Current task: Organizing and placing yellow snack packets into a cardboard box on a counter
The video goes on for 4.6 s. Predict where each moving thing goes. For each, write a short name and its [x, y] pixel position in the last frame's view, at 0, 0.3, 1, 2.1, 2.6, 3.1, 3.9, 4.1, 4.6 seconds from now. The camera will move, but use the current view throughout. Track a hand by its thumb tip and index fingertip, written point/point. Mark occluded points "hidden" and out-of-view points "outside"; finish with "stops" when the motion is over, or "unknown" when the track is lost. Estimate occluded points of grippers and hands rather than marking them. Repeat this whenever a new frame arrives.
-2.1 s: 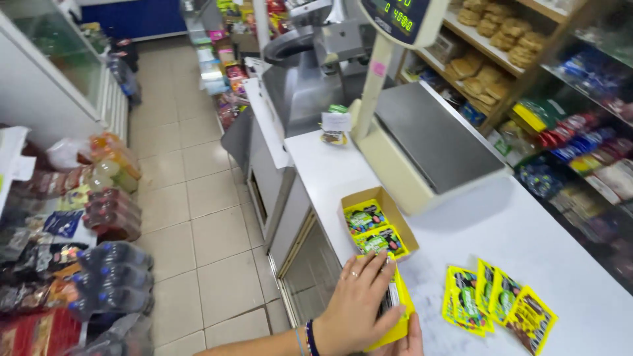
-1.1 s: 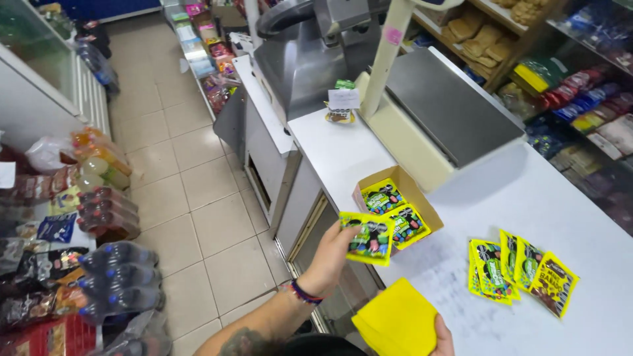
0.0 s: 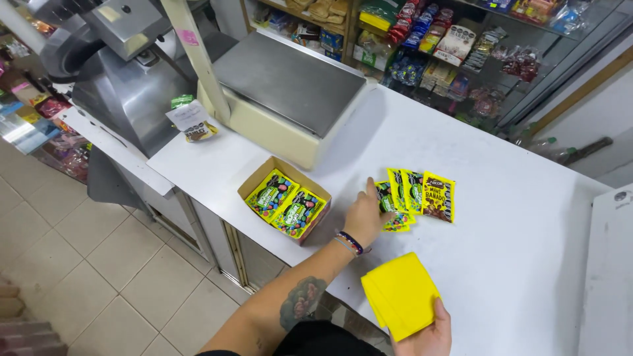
folded yellow cloth: [402, 295] [410, 291] [338, 278] hidden hidden [381, 288] [366, 290] [359, 299] [361, 302]
yellow and green candy packet: [389, 205] [379, 220] [311, 250] [298, 306] [278, 191] [261, 197] [269, 192] stops
yellow and green candy packet: hidden [380, 229] [380, 229] [380, 229] [380, 229] [380, 229] [352, 254] [353, 261] [339, 289]
left hand: [394, 215]/[372, 182] [373, 229]/[359, 221] [319, 277]/[311, 233] [333, 303]/[317, 264] [310, 182]/[278, 153] [317, 201]/[307, 164] [364, 254]/[364, 232] [348, 280]/[358, 240] [336, 274]/[315, 297]
right hand: [436, 298]/[423, 281] [441, 295]/[430, 281] [349, 298]/[339, 251] unknown

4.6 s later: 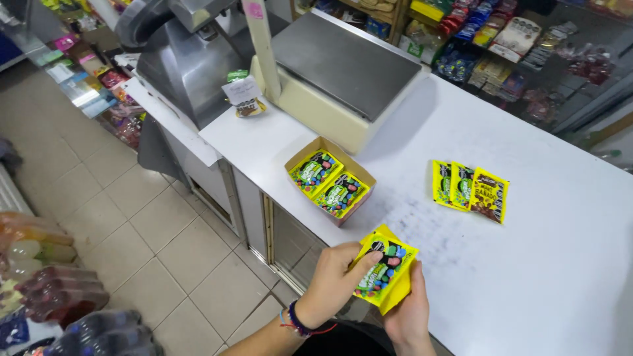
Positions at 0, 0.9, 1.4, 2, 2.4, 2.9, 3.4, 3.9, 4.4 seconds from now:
folded yellow cloth: [396, 287] [404, 281] [431, 291] [419, 265] [397, 237] [394, 264] [419, 277] [436, 298] [450, 276]
yellow and green candy packet: [381, 267] [332, 185] [339, 188] [339, 188] [339, 188] hidden hidden hidden hidden
yellow and green candy packet: [442, 182] [442, 182] [435, 175] [423, 238] [371, 261] [340, 196] [336, 188] stops
yellow and green candy packet: [462, 186] [462, 186] [462, 186] [462, 186] [462, 186] [462, 186] [462, 186] [453, 183] [439, 248]
left hand: [379, 253]/[355, 273] [332, 176]/[335, 168] [428, 183]/[414, 187] [411, 256]/[411, 263] [355, 254]/[351, 258] [331, 180]/[331, 170] [323, 180]/[321, 162] [446, 189]/[430, 190] [429, 248]/[437, 252]
right hand: [416, 261]/[388, 246] [406, 278]/[408, 266] [439, 286]/[440, 276] [414, 272]/[439, 234] [411, 238]/[379, 232] [383, 260]/[387, 255] [408, 273]/[418, 265] [450, 300]/[436, 291] [440, 288]/[476, 258]

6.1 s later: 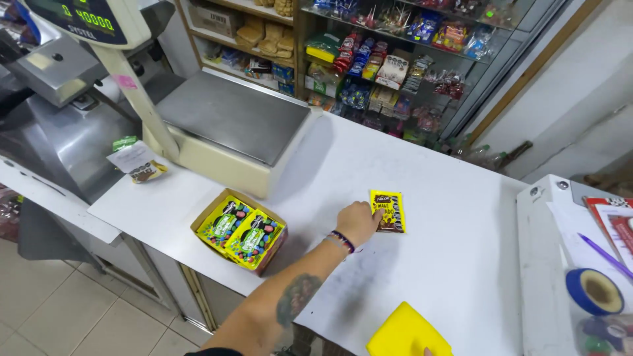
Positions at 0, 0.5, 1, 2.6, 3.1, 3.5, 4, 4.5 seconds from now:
open cardboard box: [239, 232] [239, 232] [239, 232] [39, 320] outside outside outside outside
folded yellow cloth: hidden hidden [444, 303] hidden hidden hidden outside outside
yellow and brown peanut packet: [388, 212] [397, 227] [395, 249] [42, 320] stops
left hand: [383, 210]/[366, 216] [393, 222]/[374, 218] [395, 259]/[391, 246] outside outside outside outside outside

